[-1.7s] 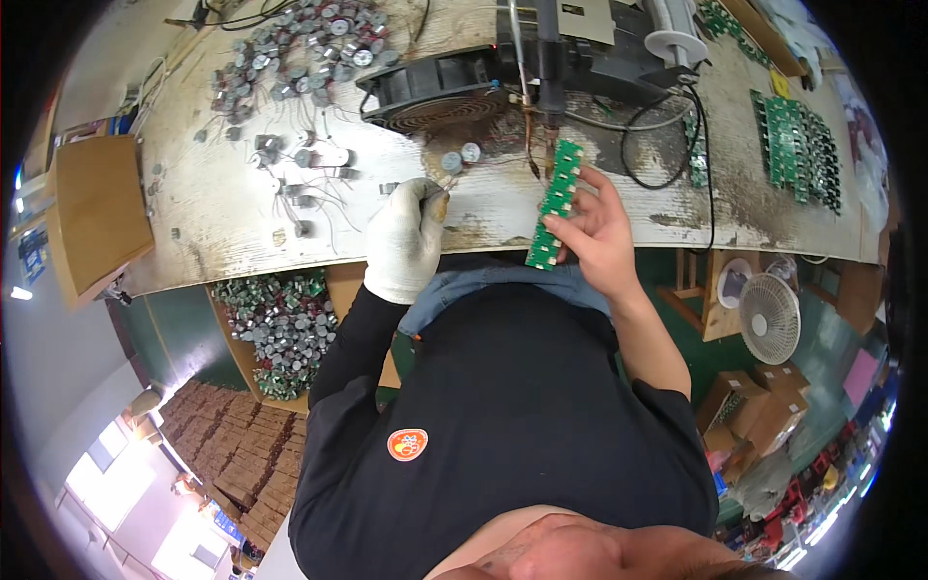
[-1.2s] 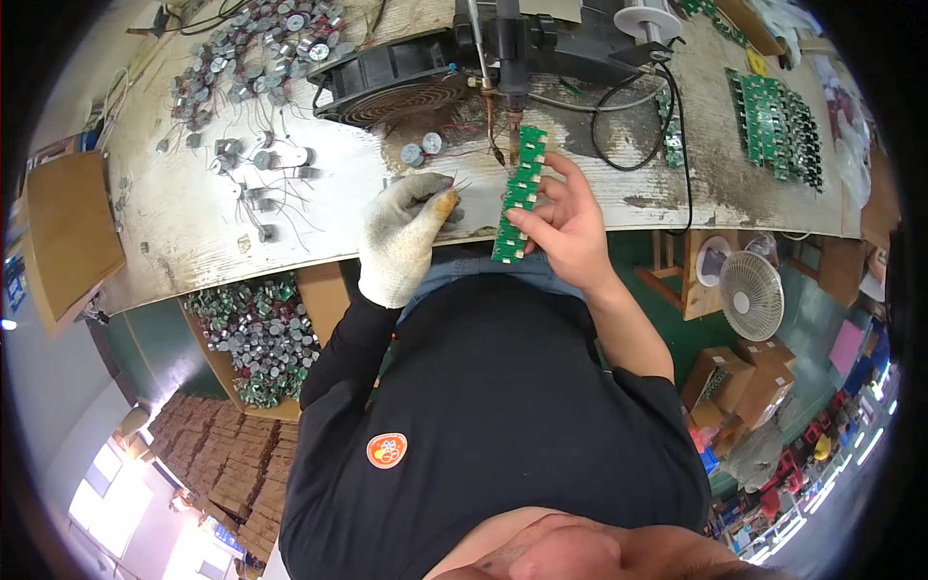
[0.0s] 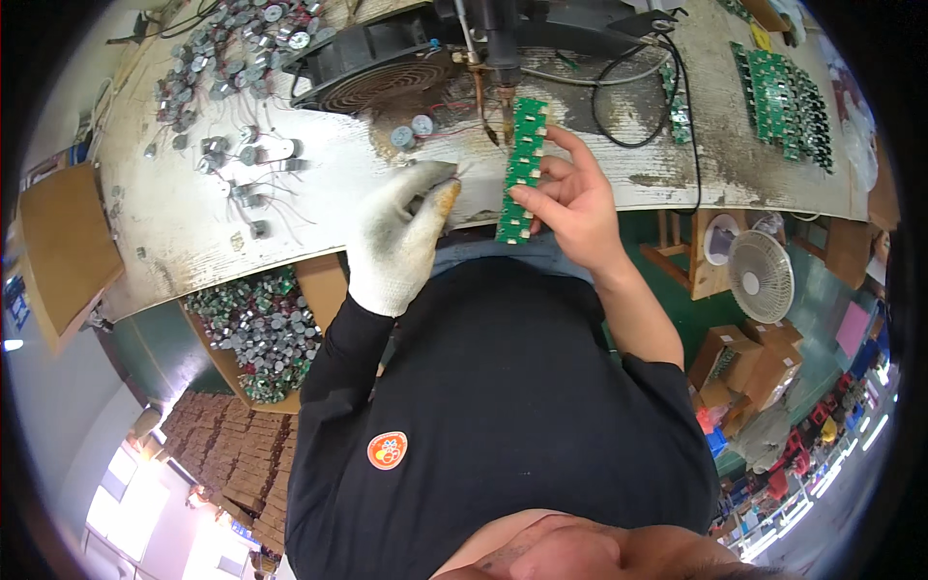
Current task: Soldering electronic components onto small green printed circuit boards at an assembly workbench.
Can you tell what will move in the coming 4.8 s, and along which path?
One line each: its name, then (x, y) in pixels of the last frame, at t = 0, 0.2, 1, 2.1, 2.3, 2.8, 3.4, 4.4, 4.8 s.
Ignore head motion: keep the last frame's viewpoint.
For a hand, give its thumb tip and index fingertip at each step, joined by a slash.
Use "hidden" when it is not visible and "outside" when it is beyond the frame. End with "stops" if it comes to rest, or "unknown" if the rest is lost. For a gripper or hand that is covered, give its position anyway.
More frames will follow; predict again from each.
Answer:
small silver wired motor: (407, 179) (402, 182) (403, 164) hidden hidden hidden hidden (448, 171) (448, 171)
left hand: (453, 192)/(447, 173) (362, 182)/(359, 165) (470, 192)/(470, 186) (493, 175)/(492, 172) (491, 174)/(490, 172) (491, 176)/(490, 171) (492, 169)/(489, 168) (449, 195)/(431, 169) (499, 169)/(498, 171)

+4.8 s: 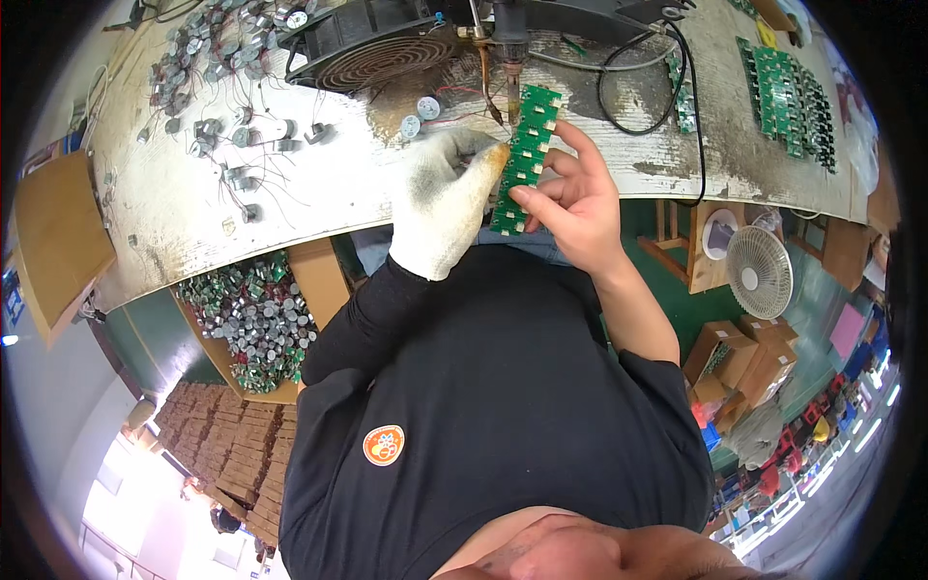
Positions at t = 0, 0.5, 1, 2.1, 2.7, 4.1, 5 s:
green circuit board strip: (526, 158) (528, 160) (525, 159) (535, 144) (526, 139) (530, 134) (527, 141)
small silver wired motor: (428, 107) (428, 107) (428, 107) (428, 107) (428, 107) (438, 89) (437, 88)
small silver wired motor: (410, 126) (410, 126) (410, 126) (410, 126) (410, 126) (420, 107) (419, 106)
left hand: (498, 152)/(497, 155) (496, 150)/(496, 150) (476, 165)/(459, 145) (302, 137)/(304, 125) (476, 168)/(473, 167) (489, 153)/(488, 157) (489, 143)/(486, 148)

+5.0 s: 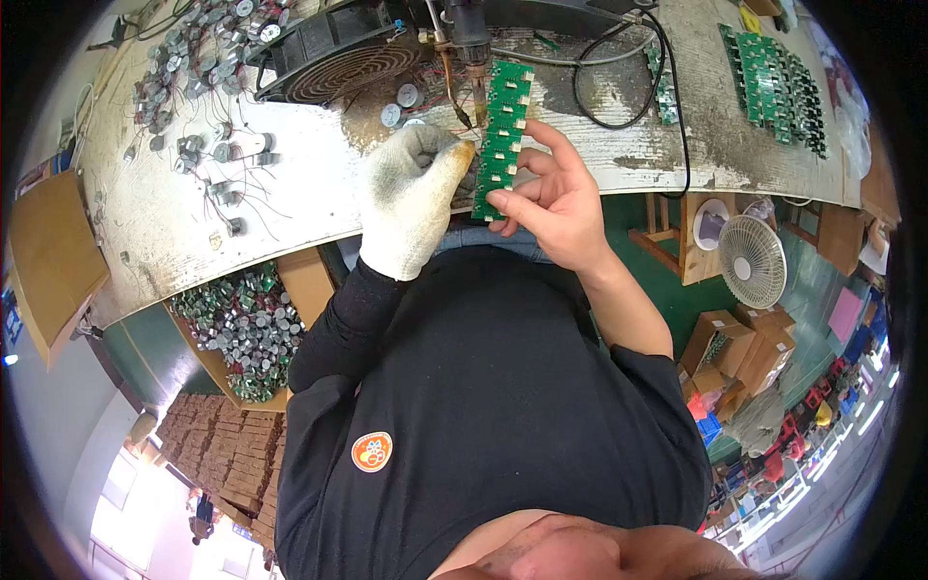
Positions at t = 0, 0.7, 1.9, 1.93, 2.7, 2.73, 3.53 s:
green circuit board strip: (502, 141) (502, 143) (503, 123) (504, 123) (504, 123) (505, 122) (509, 117)
small silver wired motor: hidden hidden (268, 168) (268, 171) (343, 191) (349, 190) hidden
left hand: (461, 146)/(460, 150) (463, 151)/(459, 154) (289, 167)/(265, 166) (295, 167)/(266, 172) (325, 166)/(326, 153) (332, 165)/(335, 152) (452, 146)/(451, 144)
right hand: (499, 200)/(515, 123) (498, 199)/(516, 124) (501, 171)/(516, 110) (501, 172)/(516, 110) (501, 174)/(518, 109) (501, 173)/(518, 109) (505, 178)/(525, 102)

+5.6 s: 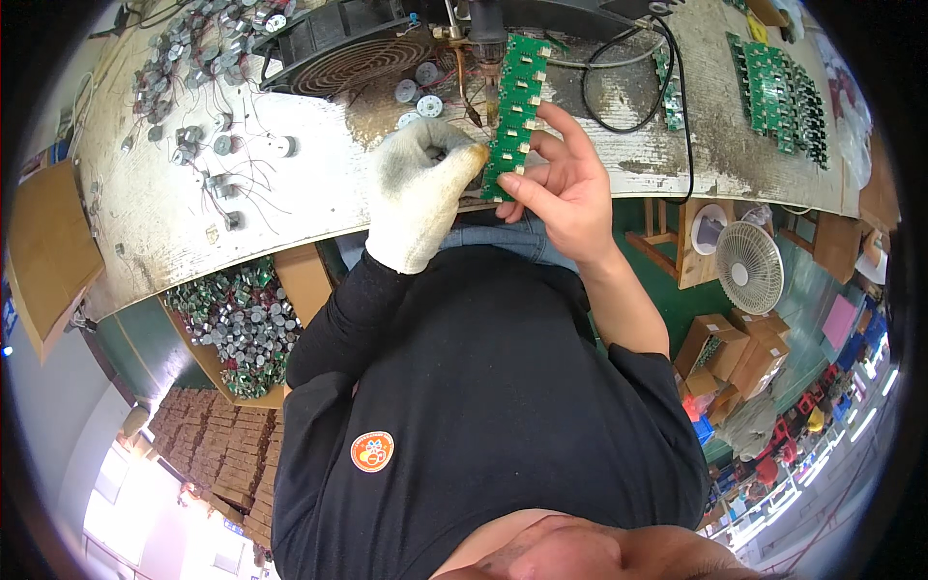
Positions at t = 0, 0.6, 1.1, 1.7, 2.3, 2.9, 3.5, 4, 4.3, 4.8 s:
green circuit board strip: (516, 117) (516, 121) (530, 114) (514, 113) (516, 113) (512, 116) (515, 112) (517, 96) stops
small silver wired motor: (406, 91) (407, 90) (407, 90) (407, 90) (407, 90) (407, 90) (407, 90) (407, 90) (422, 85) (435, 75)
small silver wired motor: (429, 106) (433, 105) (433, 105) (433, 105) (433, 105) (433, 105) (433, 105) (433, 105) (445, 101) (455, 96)
small silver wired motor: (410, 120) (411, 121) (411, 121) (411, 121) (411, 121) (411, 121) (411, 121) (411, 121) (422, 112) (431, 110)
small silver wired motor: (284, 146) (284, 146) (284, 146) (283, 176) (322, 196) (430, 197) hidden hidden hidden hidden
left hand: (475, 149)/(472, 153) (475, 153)/(471, 156) (275, 187)/(258, 182) (307, 166)/(294, 166) (312, 173)/(299, 158) (427, 174)/(428, 165) (471, 180)/(469, 172) (466, 148)/(467, 159) stops
right hand: (509, 182)/(531, 104) (510, 185)/(531, 109) (523, 170)/(545, 103) (511, 168)/(532, 103) (512, 171)/(529, 103) (508, 175)/(527, 102) (515, 170)/(530, 97) (515, 157)/(532, 87) stops

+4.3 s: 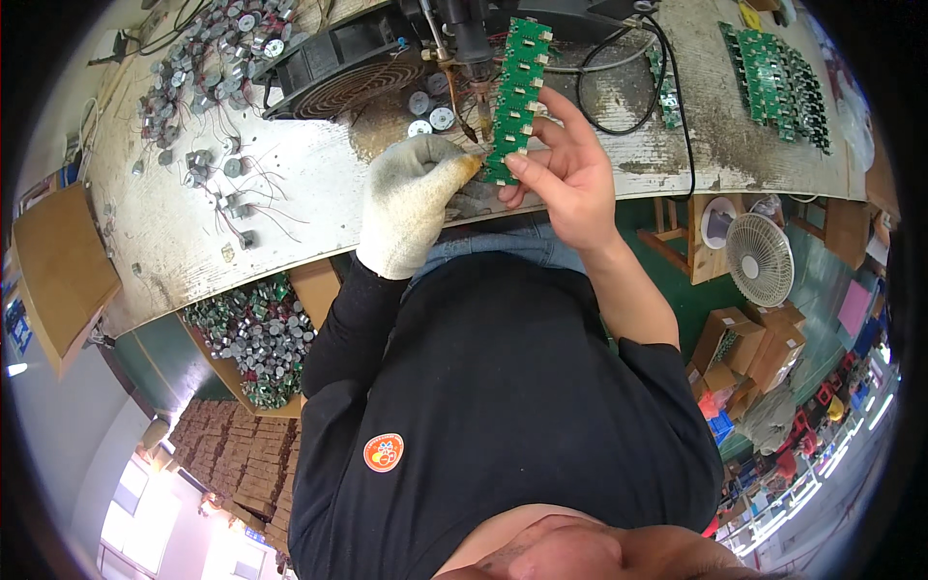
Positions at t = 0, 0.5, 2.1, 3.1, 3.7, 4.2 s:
small silver wired motor: (419, 103) (431, 93) stops
small silver wired motor: hidden hidden (396, 150) (398, 147) (396, 110) (396, 110)
left hand: (467, 156)/(471, 165) (467, 160)/(470, 170) (459, 152)/(466, 153) (462, 157)/(467, 156) (337, 212)/(319, 195) (273, 218)/(274, 200)

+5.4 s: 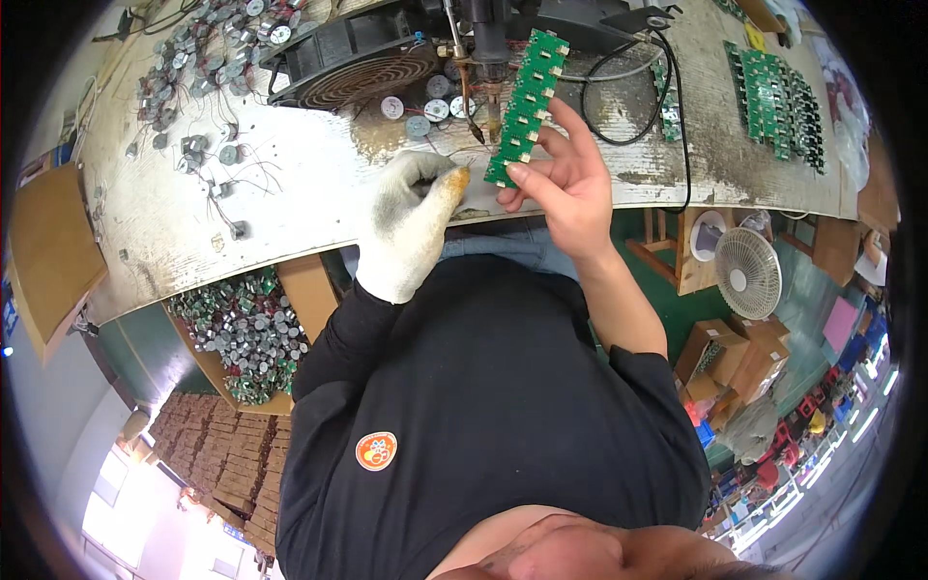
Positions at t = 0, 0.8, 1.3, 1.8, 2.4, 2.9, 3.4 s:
green circuit board strip: (528, 109) (537, 95) (539, 90) (538, 97) (537, 95) (532, 100) (529, 160)
small silver wired motor: (436, 110) (436, 110) (436, 110) (436, 110) (436, 110) (436, 110) (475, 104)
small silver wired motor: (418, 128) (418, 128) (418, 128) (418, 128) (418, 128) (418, 128) (442, 145)
small silver wired motor: (392, 107) (392, 107) (392, 107) (392, 107) (392, 107) (392, 107) (429, 123)
left hand: (456, 176)/(452, 175) (464, 161)/(478, 163) (461, 156)/(478, 156) (467, 163)/(477, 168) (469, 159)/(477, 166) (466, 162)/(473, 170) (454, 245)/(443, 224)
right hand: (519, 171)/(542, 100) (526, 153)/(551, 85) (527, 152)/(554, 81) (524, 159)/(552, 89) (523, 159)/(551, 85) (520, 161)/(547, 89) (533, 218)/(538, 140)

